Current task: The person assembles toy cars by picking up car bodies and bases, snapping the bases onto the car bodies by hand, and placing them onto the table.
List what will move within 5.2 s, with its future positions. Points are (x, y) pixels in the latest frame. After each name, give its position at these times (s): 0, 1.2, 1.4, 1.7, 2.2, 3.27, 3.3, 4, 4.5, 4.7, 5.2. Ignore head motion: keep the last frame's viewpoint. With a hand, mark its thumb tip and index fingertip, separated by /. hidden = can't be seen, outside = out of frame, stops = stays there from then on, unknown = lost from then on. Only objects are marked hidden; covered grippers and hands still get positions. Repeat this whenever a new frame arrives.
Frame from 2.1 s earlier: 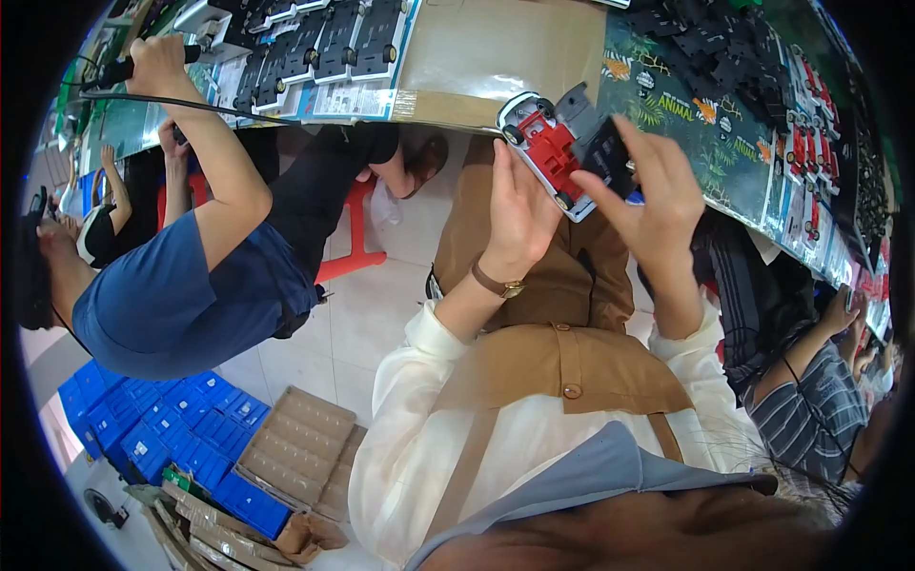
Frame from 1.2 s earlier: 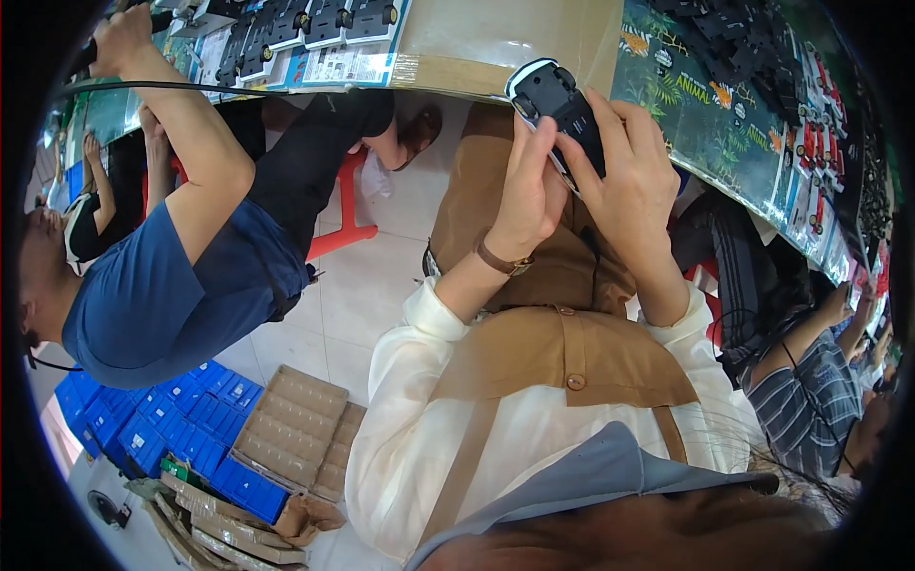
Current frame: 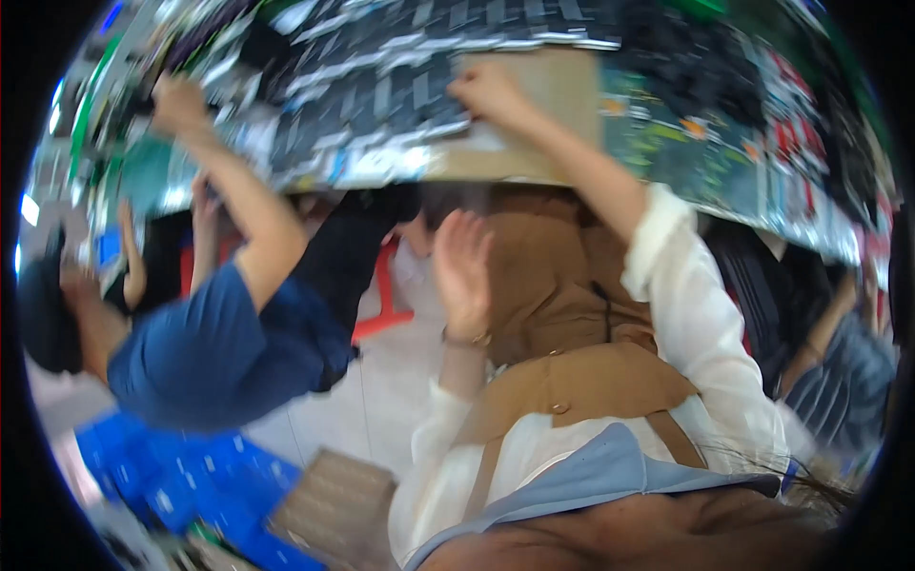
white toy car body with red interior: hidden (743, 221) (653, 203) (556, 192) (534, 205) (533, 206) (534, 205) (542, 209) (530, 154) (497, 106) (471, 99)
black toy car base: hidden hidden hidden hidden (584, 110) (545, 200) (545, 199) (546, 210) (529, 149) (494, 99) (469, 92)
left hand: (440, 233)/(457, 213) (610, 224)/(631, 216) (591, 190)/(633, 174) (491, 190)/(534, 157) (473, 202)/(512, 168) (491, 204)/(526, 172) (492, 206)/(526, 173) (539, 201)/(533, 177) (503, 185)/(483, 161) (480, 203)/(480, 181) (456, 220)/(472, 201)
right hand: (449, 90)/(458, 102) (739, 254)/(772, 240) (658, 248)/(698, 203) (629, 149)/(638, 114) (590, 129)/(588, 115) (548, 221)/(542, 176) (546, 221)/(541, 176) (559, 203)/(549, 182) (536, 142)/(536, 144) (496, 90)/(509, 102) (479, 95)/(500, 76)

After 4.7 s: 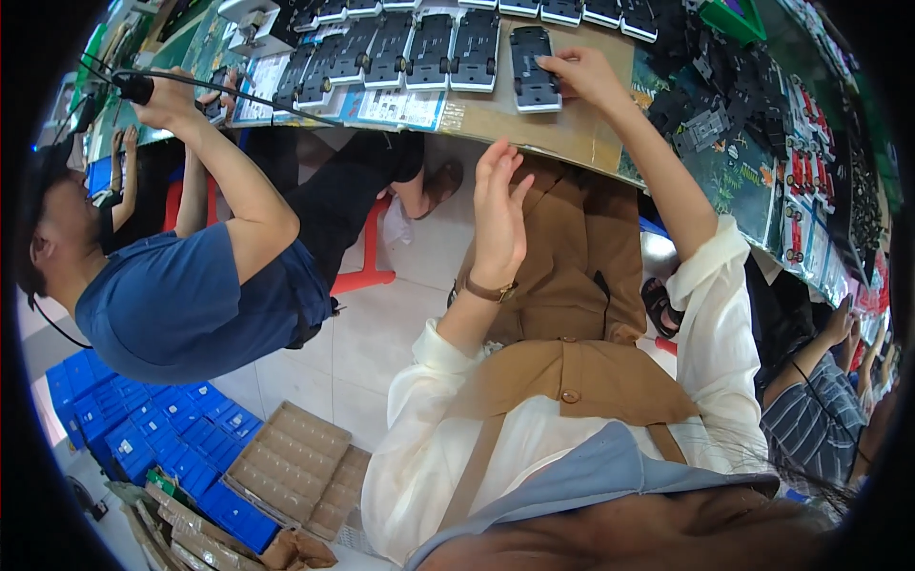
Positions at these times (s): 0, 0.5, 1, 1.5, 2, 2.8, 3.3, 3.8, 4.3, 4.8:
white toy car body with red interior: (535, 73) (513, 59) (506, 69) stops
black toy car base: (533, 66) (513, 51) (506, 64) stops
white toy car body with red interior: hidden (802, 239) (788, 235) (690, 217) (581, 192) (585, 197) (585, 201) (593, 203) (597, 198) (593, 194)
black toy car base: hidden hidden hidden hidden hidden (701, 142) (718, 161) (695, 223) (627, 217) (599, 198)
left hand: (500, 162)/(503, 141) (471, 175)/(490, 160) (564, 183)/(581, 178) (631, 196)/(654, 186) (530, 174)/(574, 157) (543, 174)/(586, 164) (542, 178)/(586, 167) (554, 171)/(604, 173) (564, 180)/(599, 170) (587, 182)/(594, 163)
right hand: (537, 57)/(547, 73) (522, 57)/(545, 45) (775, 254)/(808, 268) (687, 262)/(728, 234) (711, 151)/(697, 120) (716, 165)/(697, 135) (711, 186)/(726, 144) (687, 229)/(706, 193) (602, 228)/(632, 186) (611, 211)/(628, 171)

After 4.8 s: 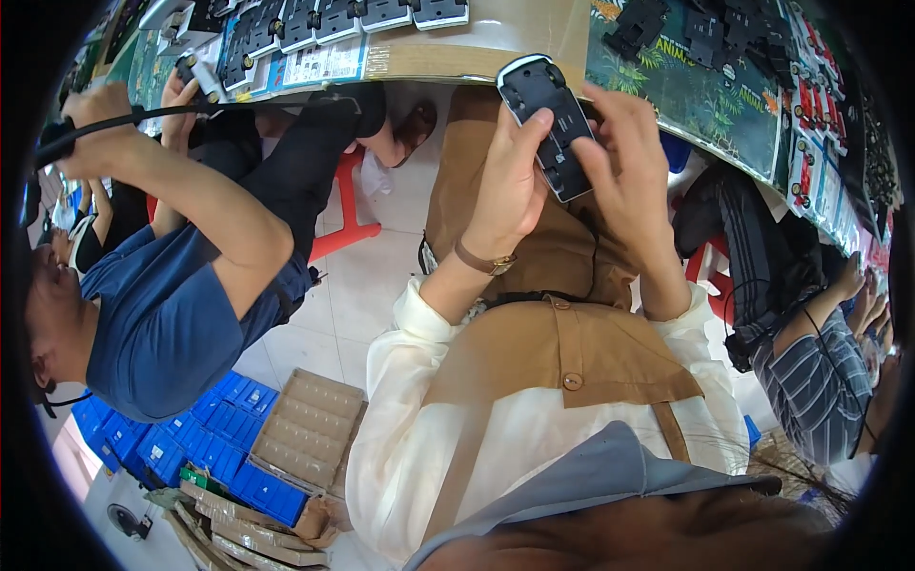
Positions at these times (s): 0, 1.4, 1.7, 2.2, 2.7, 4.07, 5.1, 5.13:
white toy car body with red interior: (545, 124) outside outside outside stops
black toy car base: (552, 128) outside outside outside stops
white toy car body with red interior: (802, 174) (802, 174) (802, 174) (798, 175) (671, 141) (531, 132) (518, 133) (516, 133)
black toy car base: hidden hidden (649, 26) (649, 26) (649, 26) (652, 37) (531, 132) (530, 132)
left hand: (540, 111)/(550, 87) (436, 127)/(463, 111) (428, 127)/(456, 115) (502, 120)/(530, 114) (594, 110)/(632, 100) (465, 112)/(514, 85) (476, 116)/(521, 89) (484, 117)/(516, 88)
right hand: (575, 142)/(591, 93) outside outside (781, 179)/(826, 215) (669, 193)/(723, 158) (664, 61)/(673, 41) (551, 171)/(556, 128) (550, 171)/(555, 127)

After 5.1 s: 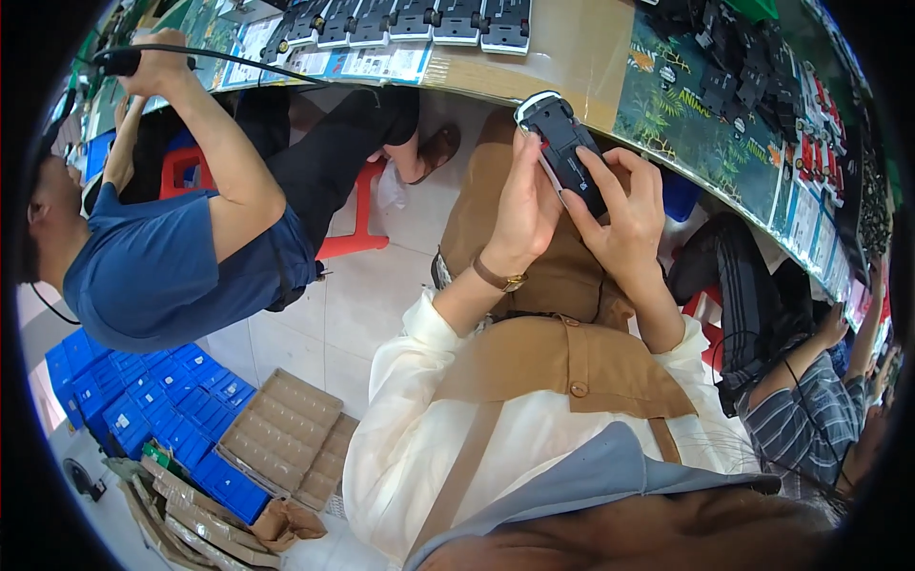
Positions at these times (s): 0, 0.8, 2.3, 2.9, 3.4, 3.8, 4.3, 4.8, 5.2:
white toy car body with red interior: (556, 154) (554, 154) (569, 33) (569, 33) (569, 33) hidden hidden hidden hidden
black toy car base: (569, 154) (560, 156) (566, 28) (566, 28) (566, 28) hidden hidden hidden hidden
left hand: (528, 137)/(558, 117) (558, 144)/(546, 108) (483, 155)/(500, 148) (571, 148)/(583, 152) (492, 165)/(508, 173) (526, 189)/(549, 193) (526, 187)/(549, 192) (532, 191)/(554, 196) (533, 190)/(556, 195)
right hand: (578, 194)/(589, 154) (577, 157)/(572, 120) (739, 175)/(753, 164) (780, 175)/(800, 172) unknown

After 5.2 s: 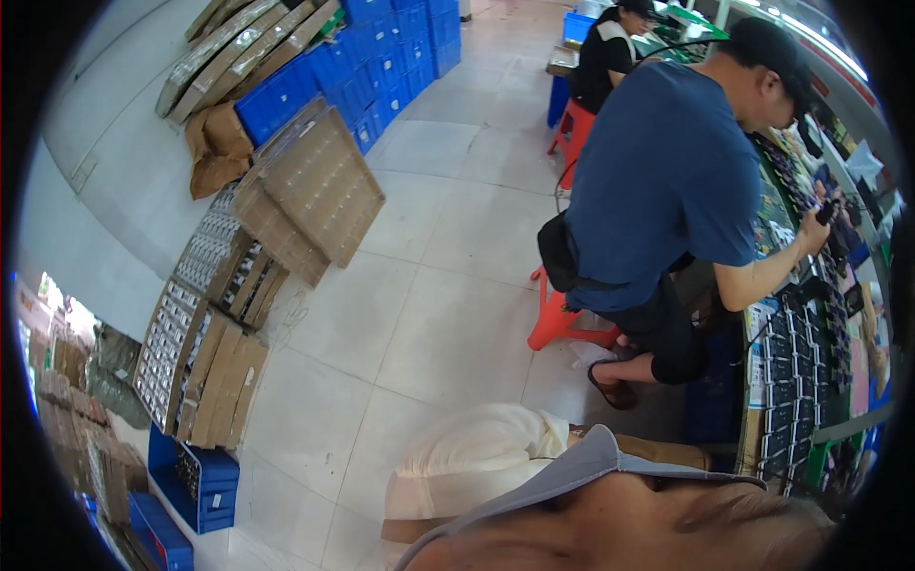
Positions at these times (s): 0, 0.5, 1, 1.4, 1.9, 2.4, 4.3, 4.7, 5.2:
white toy car body with red interior: hidden hidden hidden hidden hidden hidden outside outside (740, 507)
left hand: (653, 480)/(650, 496) (652, 482)/(650, 498) (655, 481)/(652, 497) (557, 233)/(587, 225) (584, 412)/(580, 414) (524, 431)/(517, 430) (680, 522)/(688, 524) (687, 569)/outside (746, 476)/(752, 497)

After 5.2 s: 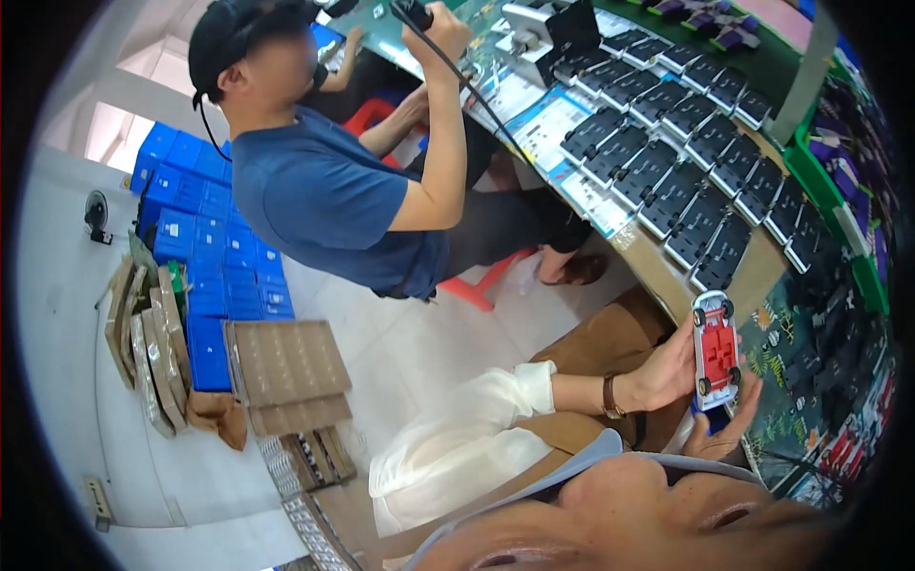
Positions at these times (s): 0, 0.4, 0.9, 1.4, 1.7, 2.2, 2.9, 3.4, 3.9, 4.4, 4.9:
white toy car body with red interior: (716, 350) (678, 316) (661, 310) (660, 341) (638, 352) (667, 374) (660, 368) (660, 372) (660, 371) (675, 370) (676, 367)
black toy car base: hidden hidden hidden hidden hidden (773, 366) (743, 354) (743, 353) (766, 375) (755, 381) (683, 375)
left hand: (688, 313)/(732, 319) (651, 276)/(699, 292) (631, 270)/(683, 285) (637, 289)/(686, 309) (610, 303)/(664, 329) (652, 325)/(693, 349) (646, 324)/(685, 336) (648, 328)/(685, 341) (646, 328)/(685, 342) (663, 330)/(696, 344) (662, 334)/(694, 350)
right hand: (701, 409)/(754, 381) (795, 367)/(812, 359) (798, 373)/(811, 377) (805, 378)/(816, 388) (786, 359)/(804, 356) (770, 401)/(779, 394) (708, 360)/(732, 345) (712, 360)/(747, 353) (759, 398)/(766, 400) (739, 394)/(764, 385) (664, 407)/(692, 387)

